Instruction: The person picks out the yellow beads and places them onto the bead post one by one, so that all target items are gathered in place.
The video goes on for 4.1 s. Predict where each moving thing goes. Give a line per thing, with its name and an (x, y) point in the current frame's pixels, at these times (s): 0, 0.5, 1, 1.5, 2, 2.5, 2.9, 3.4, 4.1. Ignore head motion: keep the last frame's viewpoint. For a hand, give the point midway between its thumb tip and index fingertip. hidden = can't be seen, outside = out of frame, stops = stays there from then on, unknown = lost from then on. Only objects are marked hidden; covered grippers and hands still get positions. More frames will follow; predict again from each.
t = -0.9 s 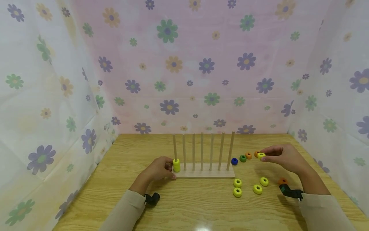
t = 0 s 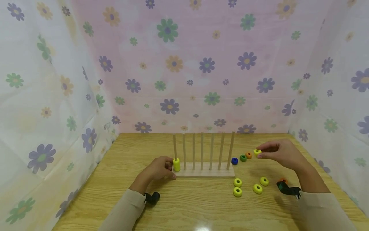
yellow bead: (257, 153) (253, 148) (250, 143) (247, 139) (241, 136) (234, 134) (227, 133) (223, 132) (213, 132)
right hand: (261, 154) (257, 148) (255, 144) (251, 140) (246, 136) (239, 134) (232, 134) (227, 133) (219, 133)

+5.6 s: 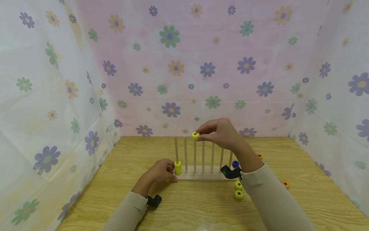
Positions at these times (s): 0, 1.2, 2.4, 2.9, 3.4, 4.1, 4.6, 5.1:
yellow bead: (195, 135) (184, 134) (176, 134) (175, 134) stops
right hand: (200, 137) (189, 136) (180, 136) stops

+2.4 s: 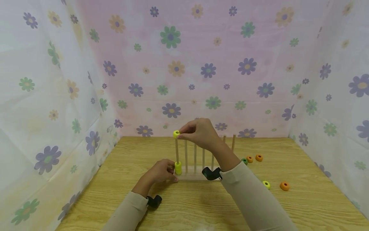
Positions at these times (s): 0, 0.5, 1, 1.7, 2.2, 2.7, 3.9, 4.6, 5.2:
yellow bead: (176, 134) (175, 135) (175, 135) (175, 136) (175, 136) (175, 137) (177, 161) stops
right hand: (181, 137) (181, 138) (180, 138) (180, 139) (180, 139) (180, 139) (180, 139) (187, 139) (197, 141)

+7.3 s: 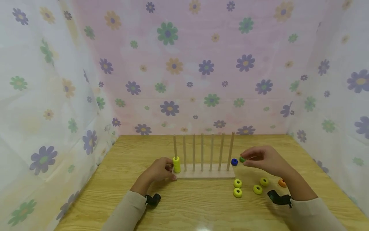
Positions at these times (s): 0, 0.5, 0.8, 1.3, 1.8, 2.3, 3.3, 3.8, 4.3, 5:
yellow bead: (264, 182) (264, 182) (264, 182) (264, 182) (264, 182) (264, 181) (262, 180) (262, 176) (260, 173) (257, 165)
right hand: (248, 161) (256, 167) (261, 172) (266, 175) (267, 179) (266, 179) (266, 180) (264, 177) (263, 174) (261, 165)

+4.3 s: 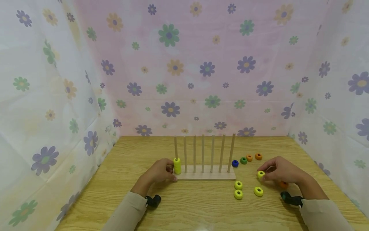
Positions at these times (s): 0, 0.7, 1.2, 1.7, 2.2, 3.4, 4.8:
yellow bead: (261, 175) (258, 166) (255, 159) (253, 153) (251, 150) (239, 138) (213, 135)
right hand: (264, 175) (262, 167) (258, 160) (257, 155) (254, 151) (243, 141) (218, 137)

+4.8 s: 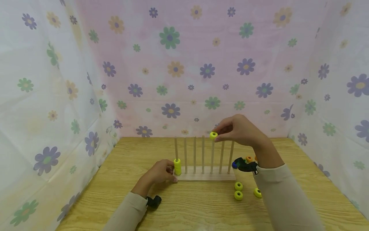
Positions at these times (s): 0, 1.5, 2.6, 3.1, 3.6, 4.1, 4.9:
yellow bead: (213, 136) (190, 135) (179, 136) (176, 136) stops
right hand: (218, 137) (194, 137) (182, 137) (180, 137) stops

